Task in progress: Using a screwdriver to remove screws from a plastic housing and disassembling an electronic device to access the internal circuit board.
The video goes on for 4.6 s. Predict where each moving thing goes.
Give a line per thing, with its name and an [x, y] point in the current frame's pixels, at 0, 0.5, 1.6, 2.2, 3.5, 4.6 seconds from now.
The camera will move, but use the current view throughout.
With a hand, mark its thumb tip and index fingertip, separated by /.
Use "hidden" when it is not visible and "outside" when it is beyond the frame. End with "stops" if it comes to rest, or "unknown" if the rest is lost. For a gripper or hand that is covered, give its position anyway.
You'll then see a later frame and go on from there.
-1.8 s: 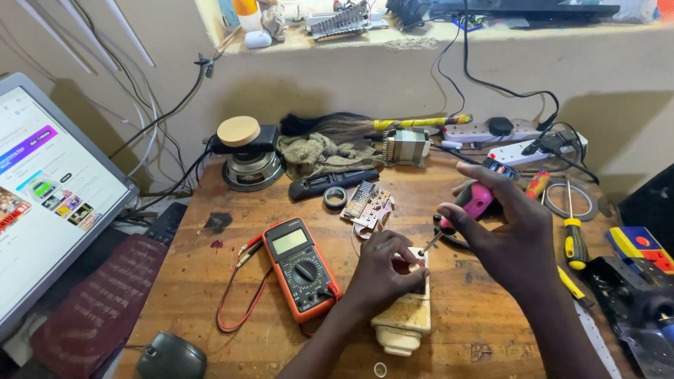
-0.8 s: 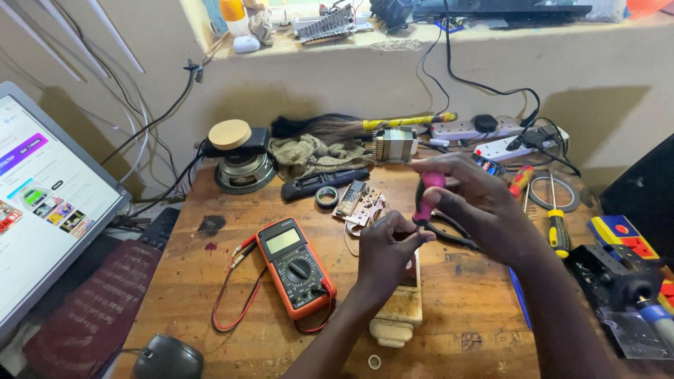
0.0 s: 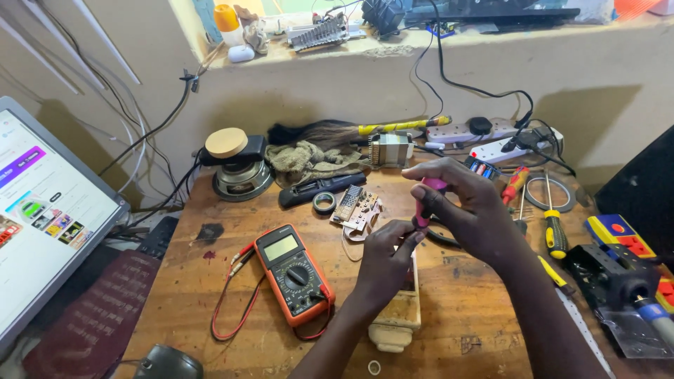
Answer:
left hand: [423, 234]/[422, 234] [424, 236]/[425, 236] [424, 237]/[427, 228] [418, 236]/[425, 228] [428, 239]/[420, 234] [434, 283]/[412, 244]
right hand: [415, 194]/[407, 176] [405, 196]/[401, 177] [396, 193]/[396, 188] [396, 190]/[394, 182] [396, 190]/[393, 183] [408, 203]/[413, 156]

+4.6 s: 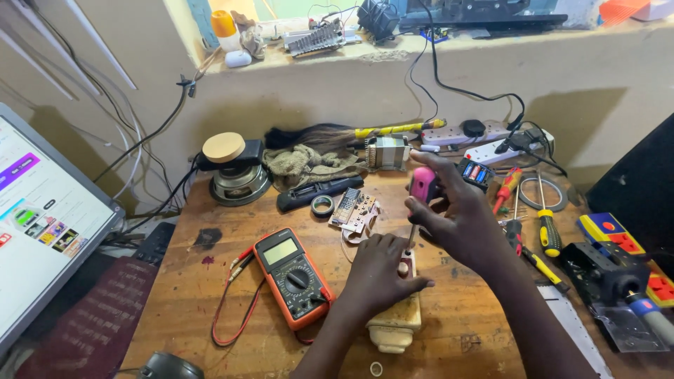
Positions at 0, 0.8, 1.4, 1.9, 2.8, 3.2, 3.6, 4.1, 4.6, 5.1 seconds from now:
pink and black screwdriver: [418, 205] [421, 208] [421, 206] [419, 210] [431, 201] [383, 213] [380, 208] stops
left hand: [434, 282]/[411, 244] [426, 278]/[402, 249] [426, 279]/[402, 250] [426, 277]/[402, 250] [379, 276]/[378, 239] [376, 270]/[377, 248] [377, 272]/[377, 249] [375, 275]/[374, 248] [375, 269]/[374, 242] [376, 269]/[375, 241]
right hand: [408, 203]/[412, 157] [410, 215]/[409, 174] [406, 212]/[419, 177] [417, 212]/[408, 181] [453, 181]/[444, 159] [392, 198]/[378, 185] [384, 191]/[376, 172] [378, 188]/[374, 162] stops

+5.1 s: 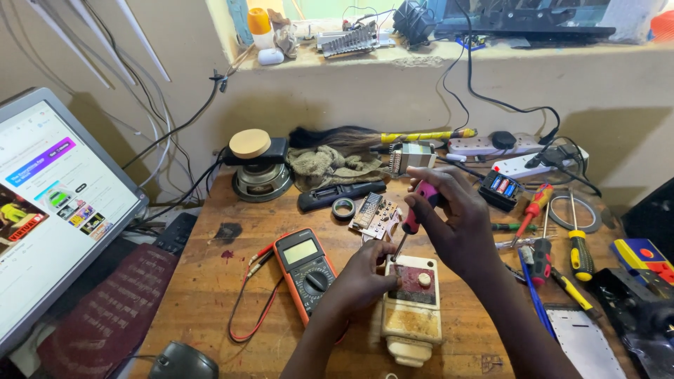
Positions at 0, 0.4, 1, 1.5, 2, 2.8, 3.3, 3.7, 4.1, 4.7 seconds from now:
left hand: [401, 280]/[400, 251] [403, 280]/[400, 251] [403, 281]/[400, 251] [403, 249]/[411, 251] [398, 253]/[407, 250] [400, 243]/[408, 239] [418, 242]/[397, 251] [409, 243]/[410, 239] stops
right hand: [409, 198]/[410, 171] [412, 198]/[411, 170] [411, 199]/[411, 170] [407, 198]/[409, 170] [404, 205]/[394, 175] [421, 195]/[393, 201] [410, 187]/[386, 190] [427, 189]/[394, 175] [394, 195]/[379, 188] [398, 185]/[383, 189]

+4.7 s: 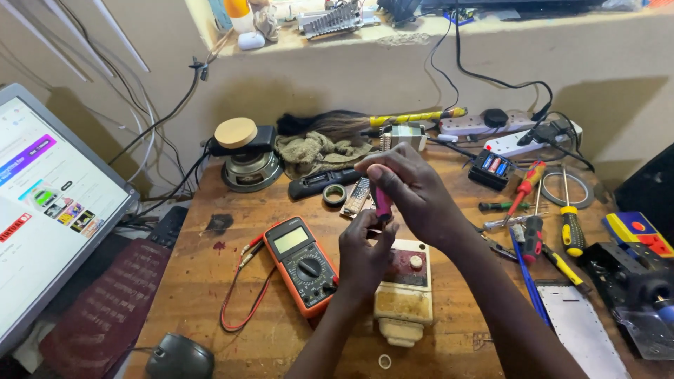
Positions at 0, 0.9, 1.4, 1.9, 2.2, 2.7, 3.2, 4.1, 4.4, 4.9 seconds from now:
pink and black screwdriver: [383, 207] [388, 203] [406, 185] [471, 173] [472, 257] [454, 261] [454, 259] [457, 261] [454, 260] [497, 290]
cream plastic device with red panel: [404, 294] [403, 292] [407, 293] [413, 284] [394, 277] [401, 279] stops
left hand: [397, 222]/[389, 222] [393, 229]/[389, 226] [424, 260]/[387, 239] [440, 293]/[418, 237] [432, 283]/[403, 229] [439, 289]/[412, 235] [447, 284]/[414, 226] [444, 290]/[414, 231] [445, 288]/[414, 228] [446, 288]/[411, 226]
right hand: [373, 167]/[360, 171] [393, 160]/[368, 156] [387, 161]/[392, 163] [434, 142]/[440, 148] [445, 248]/[427, 233] [458, 281]/[410, 233] [453, 291]/[413, 242] [464, 288]/[413, 241] [457, 288]/[413, 239] [448, 278]/[441, 282]

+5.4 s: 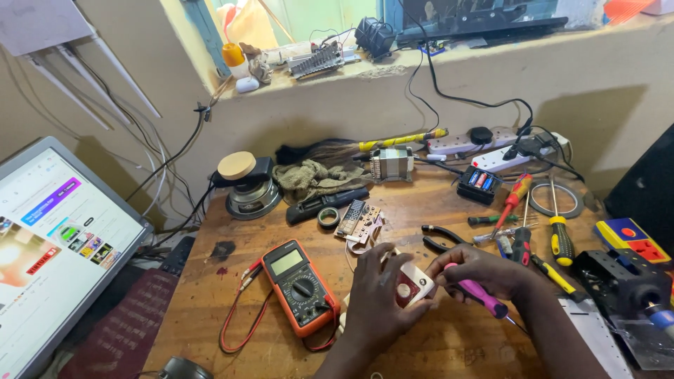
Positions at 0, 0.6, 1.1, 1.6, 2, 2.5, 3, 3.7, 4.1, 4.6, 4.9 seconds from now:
pink and black screwdriver: [480, 295] [485, 295] [504, 275] [606, 307] [606, 318] [553, 311] [593, 278] [498, 237] [478, 263] [453, 298] [453, 298]
cream plastic device with red panel: [393, 300] [389, 302] [390, 296] [390, 296] [390, 296] [390, 296] [390, 296] [390, 296] [385, 297] [381, 292] [380, 293]
flat white metal-backed panel: [595, 338] [595, 338] [595, 338] [595, 338] [595, 338] [566, 339] [560, 337] stops
small metal screw: hidden hidden [468, 269] [552, 297] [550, 298] stops
left hand: [434, 303]/[411, 259] [410, 269]/[409, 268] [458, 265]/[457, 269] [523, 287]/[528, 279] [518, 325]/[510, 311] [503, 326]/[495, 316] [503, 304]/[493, 305] [470, 274]/[466, 260] [423, 315]/[388, 262] [424, 306]/[384, 249] [422, 307]/[383, 250]
right hand: [439, 281]/[426, 284] [432, 286]/[433, 283] [460, 281]/[467, 290] [555, 298]/[564, 316] [565, 316]/[572, 316] [534, 320]/[532, 319] [551, 264]/[557, 275] [486, 243]/[493, 226] [441, 256]/[435, 250] [418, 240]/[418, 250] [399, 251]/[395, 246]

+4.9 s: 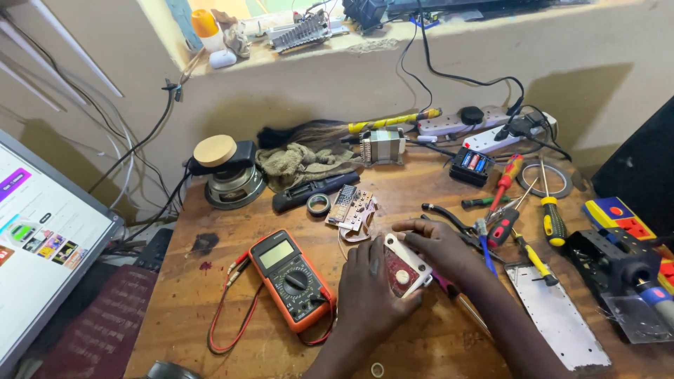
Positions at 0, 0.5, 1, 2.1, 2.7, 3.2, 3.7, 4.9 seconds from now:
cream plastic device with red panel: [385, 284] [385, 283] [388, 282] [399, 290] [397, 287] [403, 284] [399, 272] [398, 282]
left hand: [422, 293]/[381, 236] [419, 292]/[381, 237] [424, 293]/[385, 237] [403, 250]/[399, 246] [384, 236]/[389, 236] [383, 243]/[393, 230] [385, 232]/[384, 233] [405, 275]/[388, 242]
right hand: [397, 236]/[391, 231] [392, 235]/[386, 245] [396, 236]/[390, 230] [400, 238]/[398, 234] [408, 238]/[398, 230] [402, 239]/[396, 222] [404, 243]/[399, 231] [551, 300]/[546, 295]

